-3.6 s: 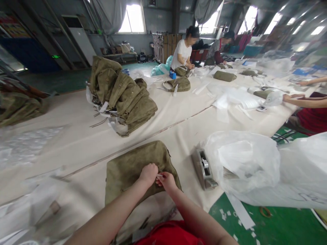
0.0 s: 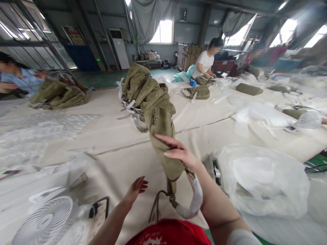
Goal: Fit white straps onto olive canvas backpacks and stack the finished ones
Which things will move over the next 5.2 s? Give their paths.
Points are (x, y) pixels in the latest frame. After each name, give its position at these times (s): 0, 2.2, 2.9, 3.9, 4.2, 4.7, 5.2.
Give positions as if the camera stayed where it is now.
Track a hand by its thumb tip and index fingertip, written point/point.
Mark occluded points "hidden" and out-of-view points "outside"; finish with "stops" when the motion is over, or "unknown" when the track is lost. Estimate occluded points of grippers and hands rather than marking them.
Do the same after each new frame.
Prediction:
olive canvas bag: (165, 140) (157, 164) stops
white sleeve strip: hidden hidden (148, 186) (127, 210) (129, 208) (137, 197) (141, 199)
left hand: (143, 176)/(146, 178) (134, 174)/(132, 171) (148, 164)/(148, 166) (138, 197)/(129, 207) (140, 198)/(133, 208) (145, 194)/(140, 202) (148, 188)/(141, 198)

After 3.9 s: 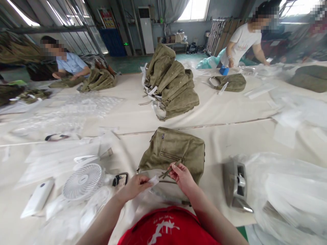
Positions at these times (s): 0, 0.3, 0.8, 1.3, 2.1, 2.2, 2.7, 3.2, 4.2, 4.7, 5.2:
white sleeve strip: (143, 192) (145, 190) (152, 182) (155, 185) (163, 176) (163, 176) (165, 170) (163, 179) (163, 177) (163, 173) (158, 180)
left hand: (153, 183)/(145, 189) (155, 185)/(148, 191) (160, 181)/(154, 187) (163, 176)/(156, 184) (172, 165)/(166, 172) (174, 163)/(168, 170) (175, 159)/(175, 163) (179, 157)/(178, 165) (177, 158)/(174, 162) (177, 159)/(177, 161) (176, 166)/(177, 164)
right hand: (173, 166)/(171, 168) (170, 167)/(169, 169) (168, 171)/(168, 178) (174, 166)/(174, 173) (183, 162)/(180, 158) (183, 162)/(179, 157) (183, 162)/(179, 158) (183, 162)/(179, 159) (176, 157)/(177, 164) stops

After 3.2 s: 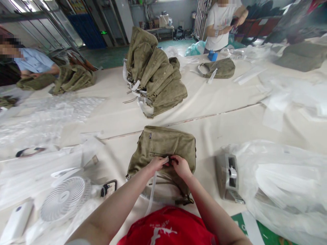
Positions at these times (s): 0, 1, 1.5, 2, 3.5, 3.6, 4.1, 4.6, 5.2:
white sleeve strip: (154, 182) (153, 180) (153, 175) (149, 183) (155, 182) (155, 183) (156, 183) (150, 187) (150, 188)
left hand: (169, 157)/(169, 164) (167, 158)/(165, 162) (167, 158)/(168, 161) (167, 166)/(169, 164) (169, 165)/(167, 167) (169, 165)/(167, 167) (170, 164)/(167, 169) (168, 166)/(166, 172) (168, 165)/(167, 170)
right hand: (174, 161)/(170, 158) (167, 157)/(168, 164) (167, 157)/(168, 164) (169, 158)/(168, 164) (239, 190)/(235, 192) (241, 193)/(237, 195) (238, 208)/(235, 211) (176, 170)/(174, 173) (168, 168)/(168, 173)

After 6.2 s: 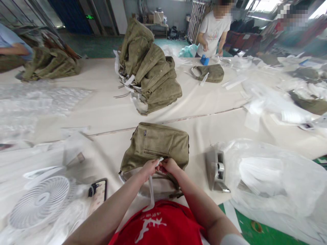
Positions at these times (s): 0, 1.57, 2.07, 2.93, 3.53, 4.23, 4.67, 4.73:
white sleeve strip: (151, 184) (141, 185) (150, 169) (150, 166) (150, 164) (152, 164) stops
left hand: (160, 160)/(161, 167) (145, 177)/(147, 187) (127, 199)/(127, 204) (122, 188)/(123, 196) (121, 181)/(122, 189) (122, 188)/(125, 191) (127, 187)/(127, 193) (127, 186)/(126, 194)
right hand: (160, 164)/(161, 168) (158, 159)/(156, 165) (132, 187)/(125, 186) (124, 189)/(126, 190) (123, 182)/(126, 182) (121, 190)/(130, 186) (126, 193)/(130, 192) (126, 193)/(130, 192)

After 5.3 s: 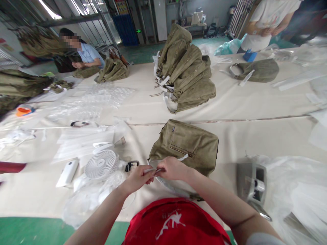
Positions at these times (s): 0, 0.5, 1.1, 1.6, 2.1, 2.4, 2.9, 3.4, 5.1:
olive canvas bag: (186, 146) (186, 146) (186, 146) (186, 146) (186, 146) (186, 146) (183, 147) (183, 147) (184, 135)
white sleeve strip: (159, 169) (159, 169) (157, 170) (157, 170) (158, 168) (169, 166) (178, 152) stops
left hand: (157, 172)/(154, 179) (156, 170)/(155, 178) (158, 173)/(155, 180) (157, 177)/(154, 180) (151, 168)/(153, 166) (150, 175)/(152, 176) (174, 177)/(176, 177) (178, 184)/(179, 185) (174, 168)/(172, 172)
right hand: (155, 175)/(160, 174) (157, 173)/(160, 175) (158, 179)/(160, 176) (157, 179)/(160, 181) (160, 174)/(157, 165) (187, 160)/(185, 159) (196, 183)/(193, 178) (204, 179)/(205, 179) (298, 206)/(292, 204)

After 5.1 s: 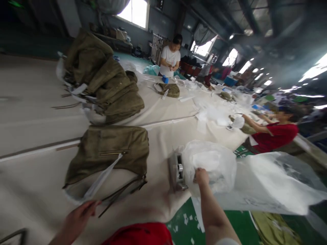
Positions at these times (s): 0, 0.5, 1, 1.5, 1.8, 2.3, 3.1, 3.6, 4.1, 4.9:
white sleeve strip: hidden (199, 169) outside (94, 211) outside outside (38, 235) outside (97, 230) outside
white sleeve strip: hidden (200, 167) (86, 215) (97, 217) (109, 208) (193, 171) (200, 182) stops
left hand: (100, 202)/(101, 208) (35, 215)/(41, 206) (82, 193)/(91, 202) (92, 190)/(92, 198) (90, 191)/(92, 198) (24, 207)/(26, 210) (59, 216)/(52, 228) (54, 222)/(40, 244) (112, 216)/(108, 227) (51, 229)/(44, 244)
right hand: (198, 171)/(197, 171) (202, 172)/(202, 169) (91, 235)/(74, 240) (95, 226)/(96, 228) (115, 205)/(113, 213) (201, 169)/(200, 167) (131, 191)/(124, 186) (122, 195)/(119, 197) (119, 210)/(107, 203) (120, 191)/(121, 192)

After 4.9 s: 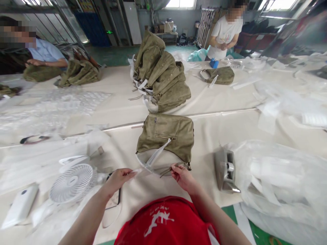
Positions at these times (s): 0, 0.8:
white sleeve strip: (128, 178) (140, 194)
left hand: (137, 173)/(134, 180) (156, 179)/(150, 185)

